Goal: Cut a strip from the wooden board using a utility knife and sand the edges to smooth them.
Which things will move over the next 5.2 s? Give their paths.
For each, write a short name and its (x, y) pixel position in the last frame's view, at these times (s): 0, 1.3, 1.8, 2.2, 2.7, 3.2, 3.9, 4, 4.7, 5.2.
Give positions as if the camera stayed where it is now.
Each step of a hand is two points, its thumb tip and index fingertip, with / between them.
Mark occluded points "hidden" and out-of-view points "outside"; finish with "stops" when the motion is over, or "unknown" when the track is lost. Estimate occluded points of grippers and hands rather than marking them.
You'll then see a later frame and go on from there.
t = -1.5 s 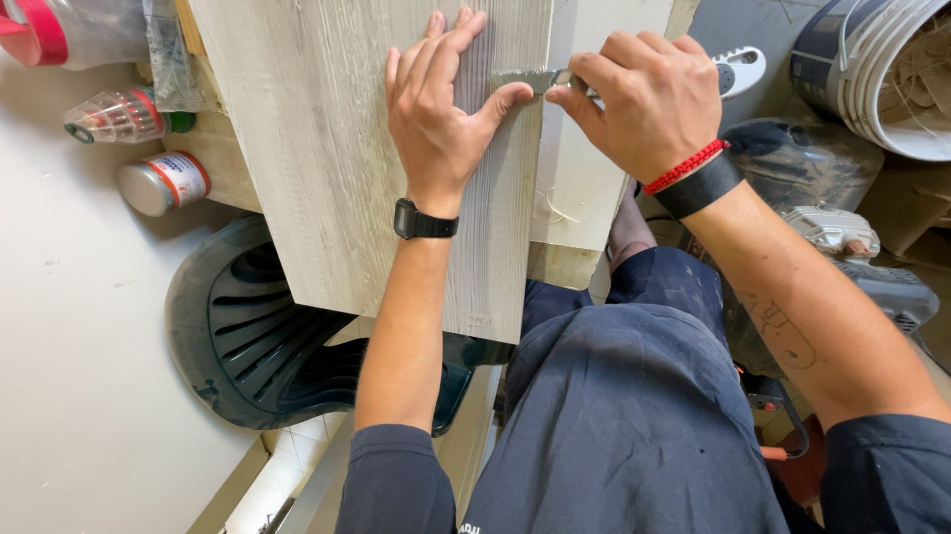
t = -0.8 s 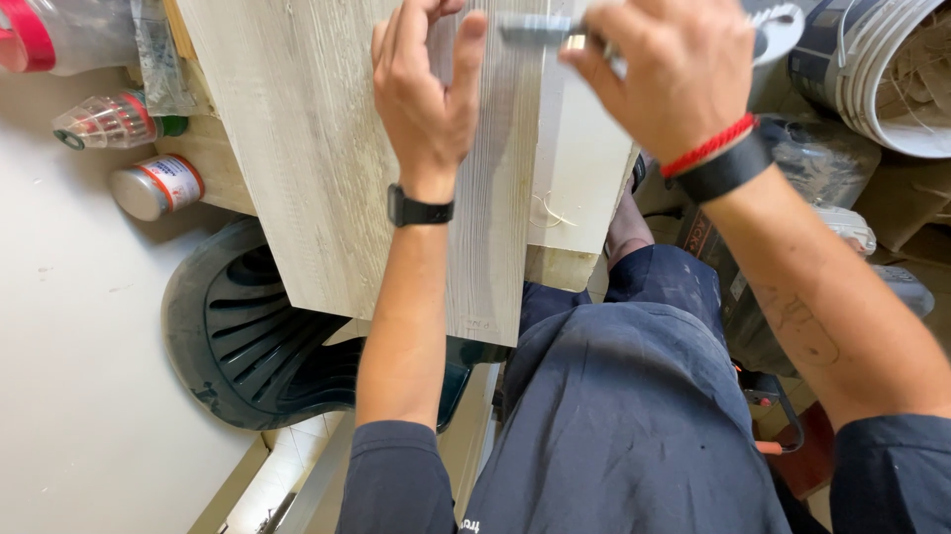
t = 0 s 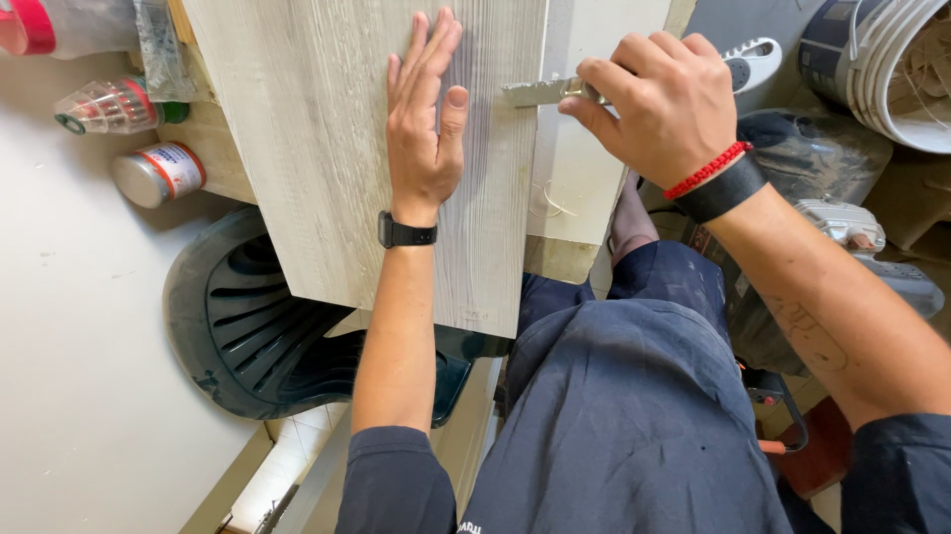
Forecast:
utility knife with white and grey handle: (643, 79) (613, 160) (607, 171) (610, 164) (608, 165) (607, 157) (616, 133) (607, 152) (618, 130) (618, 122)
left hand: (456, 93)/(456, 29) (539, 181)/(480, 69) (540, 193)/(481, 67) (539, 188)/(480, 64) (539, 193)/(479, 66) (476, 178)/(465, 66) (451, 164)/(454, 71) (453, 163)/(455, 71) stops
right hand: (554, 104)/(593, 87) (532, 175)/(574, 163) (532, 182)/(571, 172) (532, 177)/(571, 167) (529, 180)/(570, 166) (527, 179)/(566, 164) (532, 165)/(574, 146) (531, 173)/(570, 156) (536, 155)/(577, 136) (531, 143)/(578, 122)

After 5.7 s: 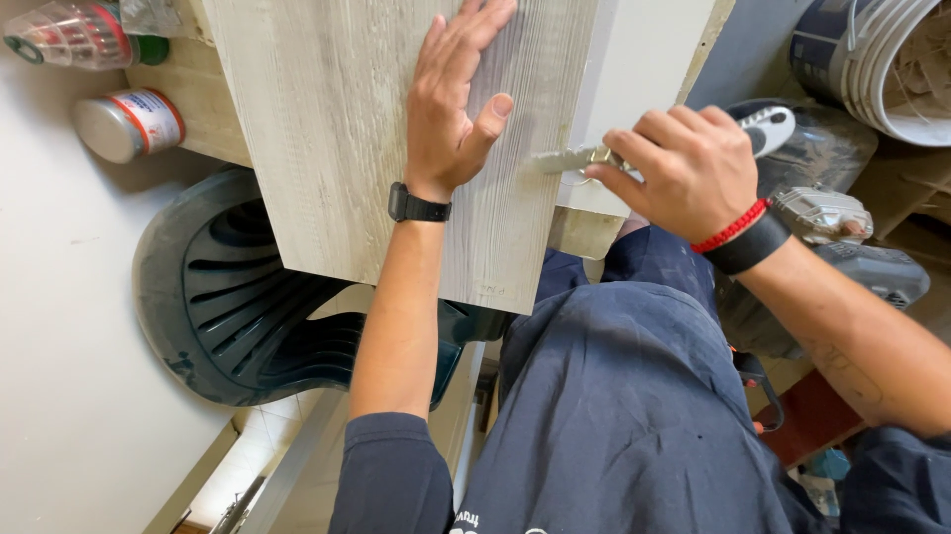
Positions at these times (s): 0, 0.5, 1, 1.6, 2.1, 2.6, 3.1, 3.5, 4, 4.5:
utility knife with white and grey handle: (663, 147) (690, 164) outside outside outside outside outside outside outside outside
left hand: (508, 96)/(512, 12) (517, 73)/(517, 2) outside (597, 29)/outside (574, 36)/outside (577, 41)/outside (576, 38)/outside (579, 40)/outside (580, 39)/outside (581, 38)/outside
right hand: (581, 166)/(619, 149) (624, 174)/(646, 152) outside outside outside outside outside outside outside outside

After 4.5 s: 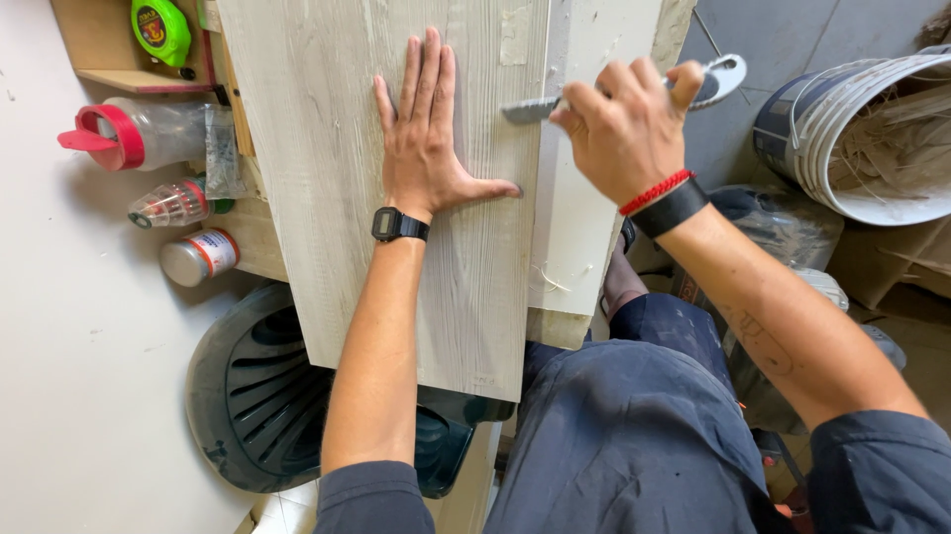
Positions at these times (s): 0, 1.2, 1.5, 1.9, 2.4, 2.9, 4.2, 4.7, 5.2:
utility knife with white and grey handle: (624, 95) (639, 61) (646, 53) (641, 48) (643, 39) (646, 20) hidden hidden hidden
right hand: (558, 98)/(577, 110) (574, 63)/(587, 76) (578, 53)/(594, 65) (575, 45)/(590, 57) (577, 32)/(589, 48) (577, 10)/(592, 25) unknown

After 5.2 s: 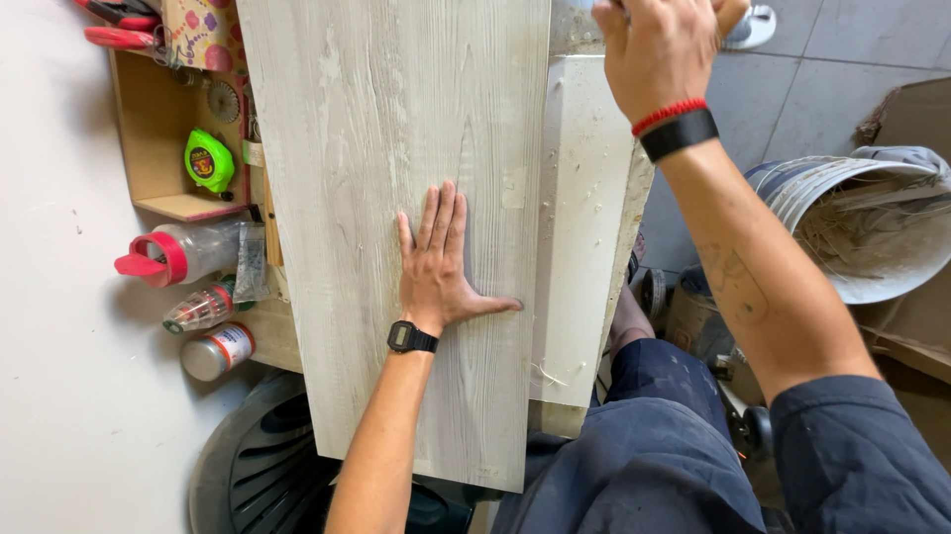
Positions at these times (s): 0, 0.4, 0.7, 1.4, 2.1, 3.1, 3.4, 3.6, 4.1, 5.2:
utility knife with white and grey handle: hidden (648, 165) (627, 200) (609, 236) (681, 80) outside outside outside outside outside
left hand: (525, 309)/(459, 197) (527, 303)/(465, 195) (526, 292)/(464, 192) (518, 274)/(461, 192) (542, 163)/(472, 128) outside (522, 3)/outside (557, 10)/outside (575, 26)/outside (562, 0)/outside

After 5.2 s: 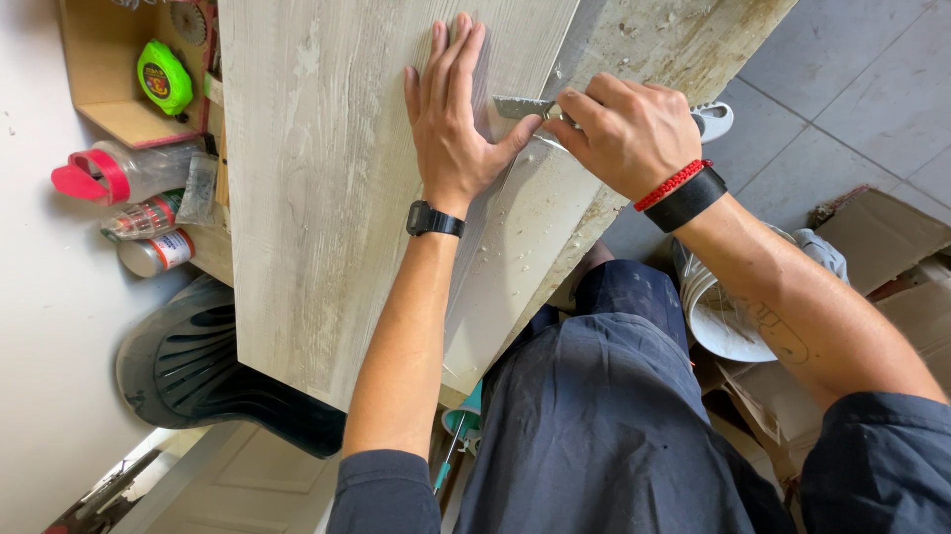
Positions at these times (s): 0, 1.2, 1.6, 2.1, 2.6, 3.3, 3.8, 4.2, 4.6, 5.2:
utility knife with white and grey handle: (612, 114) (634, 79) (641, 62) (644, 54) (655, 31) (659, 27) (663, 24) (663, 21) outside outside
left hand: (541, 113)/(478, 28) (556, 76)/(482, 13) (562, 54)/(486, 3) (566, 47)/(493, 11) (576, 24)/(492, 12) (472, 97)/outside stops
right hand: (541, 118)/(571, 107) (559, 79)/(591, 67) (565, 60)/(600, 52) (568, 50)/(606, 46) (578, 25)/(615, 24) (581, 21)/(618, 13) (587, 12)/(626, 9) (583, 21)/(619, 12) outside outside

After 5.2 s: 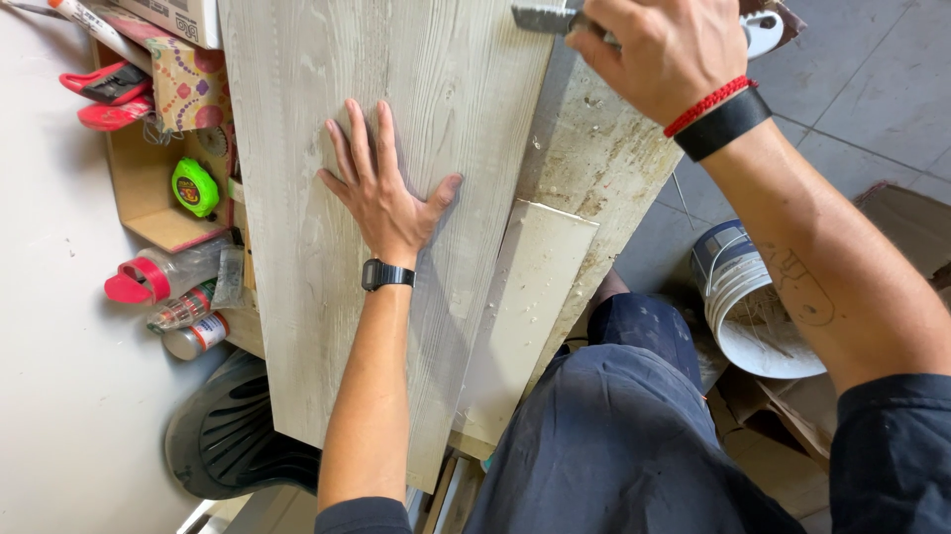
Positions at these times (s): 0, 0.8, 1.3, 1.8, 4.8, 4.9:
utility knife with white and grey handle: (648, 27) (647, 23) (651, 21) (655, 19) hidden outside

